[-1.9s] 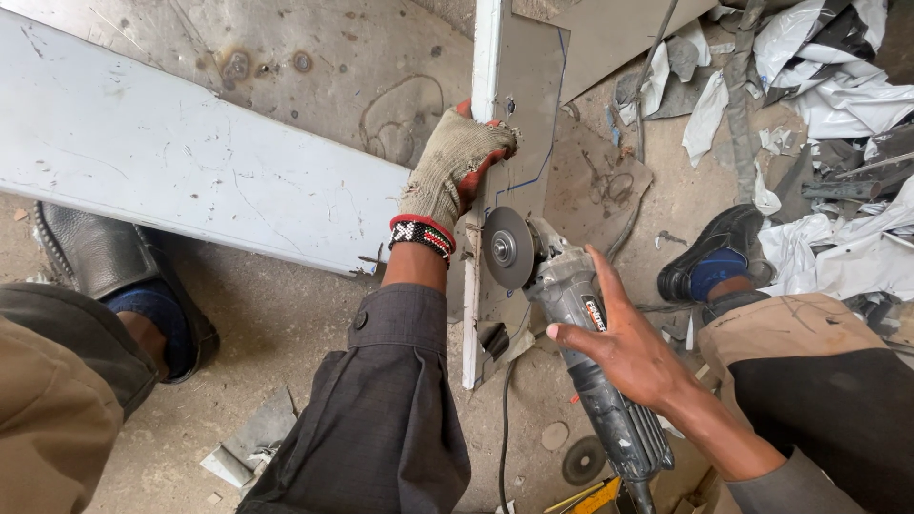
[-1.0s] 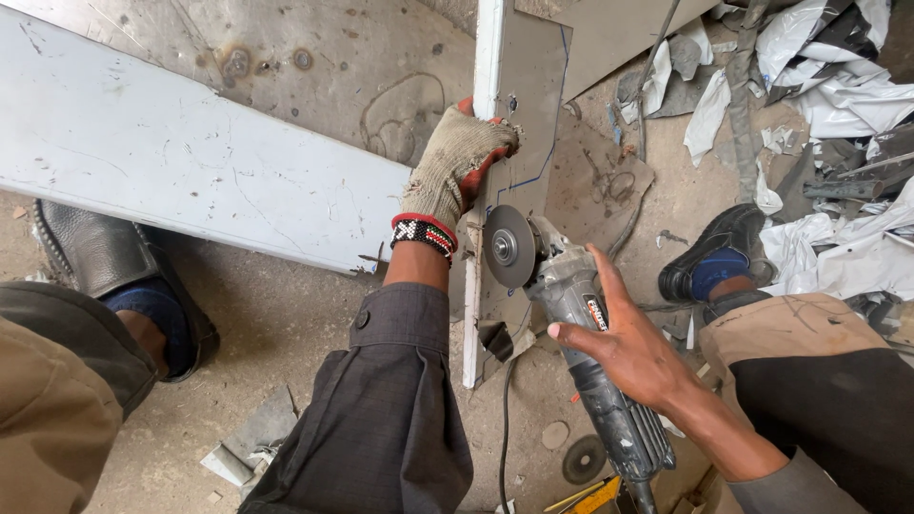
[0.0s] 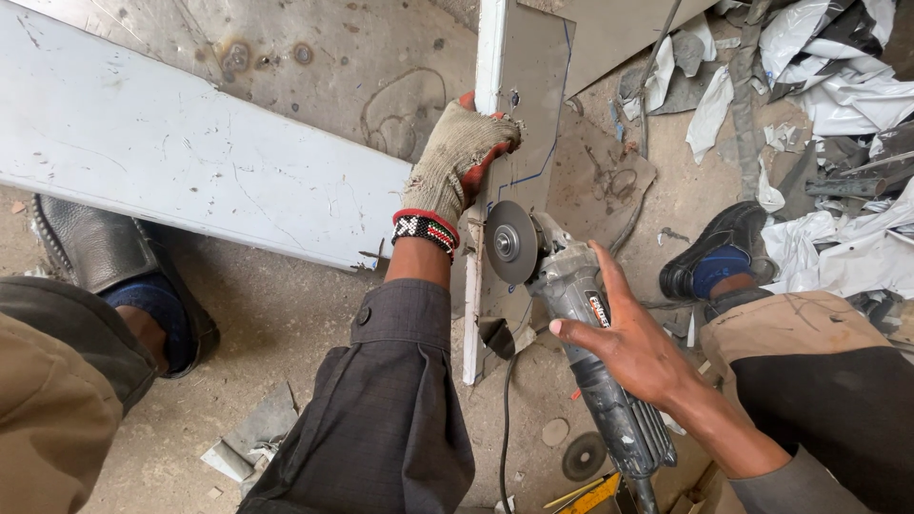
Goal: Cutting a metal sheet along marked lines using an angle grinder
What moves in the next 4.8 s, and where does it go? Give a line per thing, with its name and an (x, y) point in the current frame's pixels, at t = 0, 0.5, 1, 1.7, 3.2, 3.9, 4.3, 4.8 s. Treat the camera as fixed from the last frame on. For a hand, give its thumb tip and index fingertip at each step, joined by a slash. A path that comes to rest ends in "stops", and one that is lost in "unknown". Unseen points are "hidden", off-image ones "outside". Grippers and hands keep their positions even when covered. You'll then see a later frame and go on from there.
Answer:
left hand: (508, 132)/(498, 104) (508, 132)/(498, 103) (508, 134)/(497, 104) (506, 130)/(498, 104) (509, 131)/(491, 95) stops

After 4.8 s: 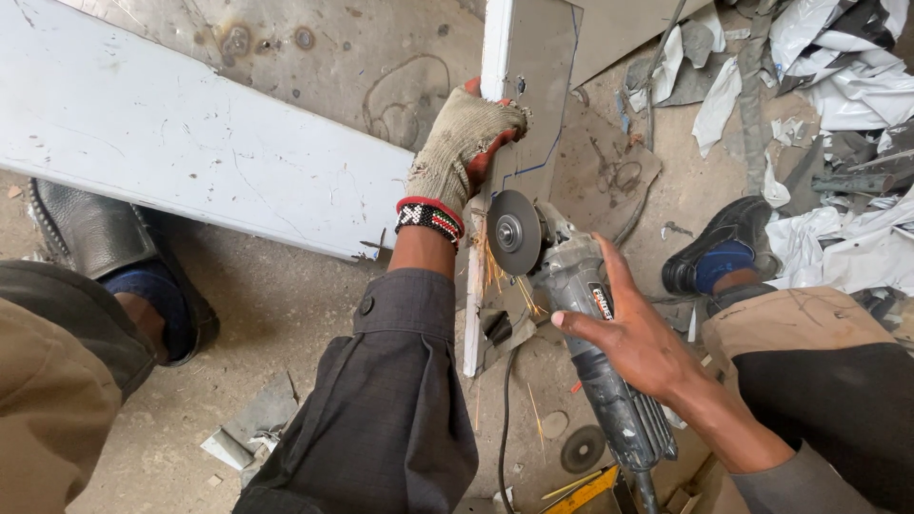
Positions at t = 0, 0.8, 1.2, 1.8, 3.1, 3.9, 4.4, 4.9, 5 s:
grey corded angle grinder: (591, 328) (591, 328) (589, 329) (585, 324) (577, 321) stops
metal sheet with blue marked lines: (518, 154) (519, 154) (516, 155) (511, 160) (503, 173) stops
left hand: (511, 122)/(494, 81) (515, 119)/(503, 84) (507, 129)/(489, 79) (507, 131)/(503, 98) (519, 129)/(508, 116) stops
right hand: (563, 321)/(596, 235) (560, 320)/(598, 232) (559, 319)/(597, 235) (554, 316)/(594, 233) stops

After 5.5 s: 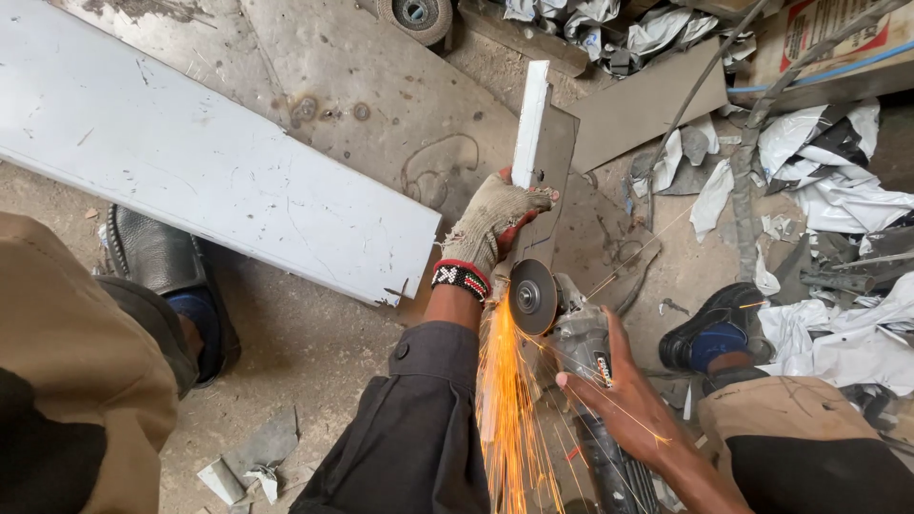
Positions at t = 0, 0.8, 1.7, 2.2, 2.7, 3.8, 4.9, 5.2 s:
grey corded angle grinder: (590, 383) (600, 381) (597, 384) (594, 387) (643, 376) (609, 403) (599, 388) (597, 382)
metal sheet with blue marked lines: (531, 240) (532, 239) (530, 244) (526, 248) (503, 218) (493, 237) (496, 249) (498, 248)
left hand: (550, 199)/(537, 186) (551, 196)/(541, 187) (554, 199)/(538, 177) (549, 204)/(533, 182) (478, 174)/(459, 161) (444, 266)/(442, 262) (462, 286)/(463, 281) (461, 284)/(459, 278)
right hand: (561, 378)/(609, 307) (574, 377)/(615, 305) (570, 379)/(620, 309) (569, 382)/(611, 312) (619, 359)/(660, 297) (574, 383)/(618, 324) (578, 379)/(619, 315) (576, 375)/(613, 314)

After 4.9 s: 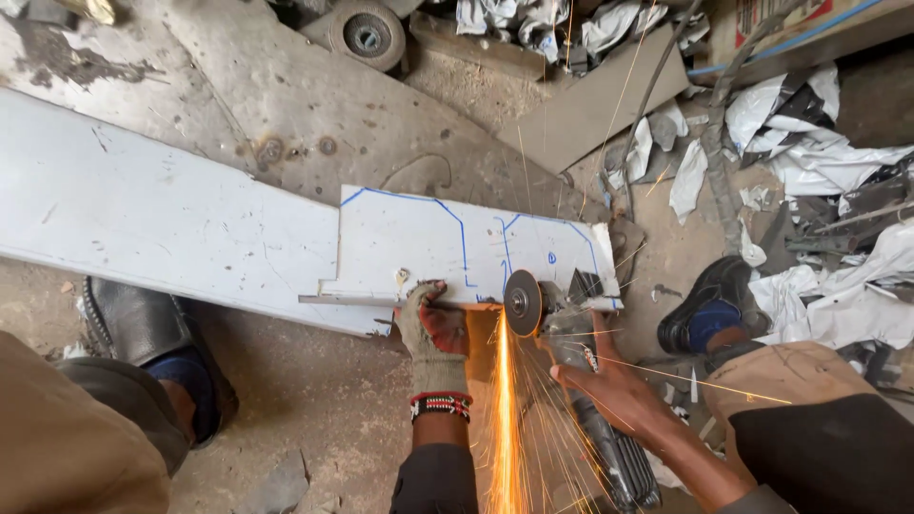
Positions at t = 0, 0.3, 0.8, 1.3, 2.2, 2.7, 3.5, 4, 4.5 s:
grey corded angle grinder: (580, 378) (578, 373) (578, 366) (575, 361) (578, 355) (577, 362) (600, 364) (583, 386) (574, 376)
left hand: (440, 295)/(440, 290) (439, 293)/(437, 287) (456, 309)/(448, 294) (440, 302)/(446, 292) (425, 300)/(448, 294) (457, 309)/(448, 294) (435, 293)/(433, 288) stops
right hand: (557, 372)/(592, 305) (556, 369)/(588, 304) (554, 364)/(591, 305) (551, 362)/(590, 303) (556, 357)/(594, 301) (557, 356)/(579, 311) (579, 357)/(609, 293) (559, 379)/(587, 311) (542, 369)/(573, 303)

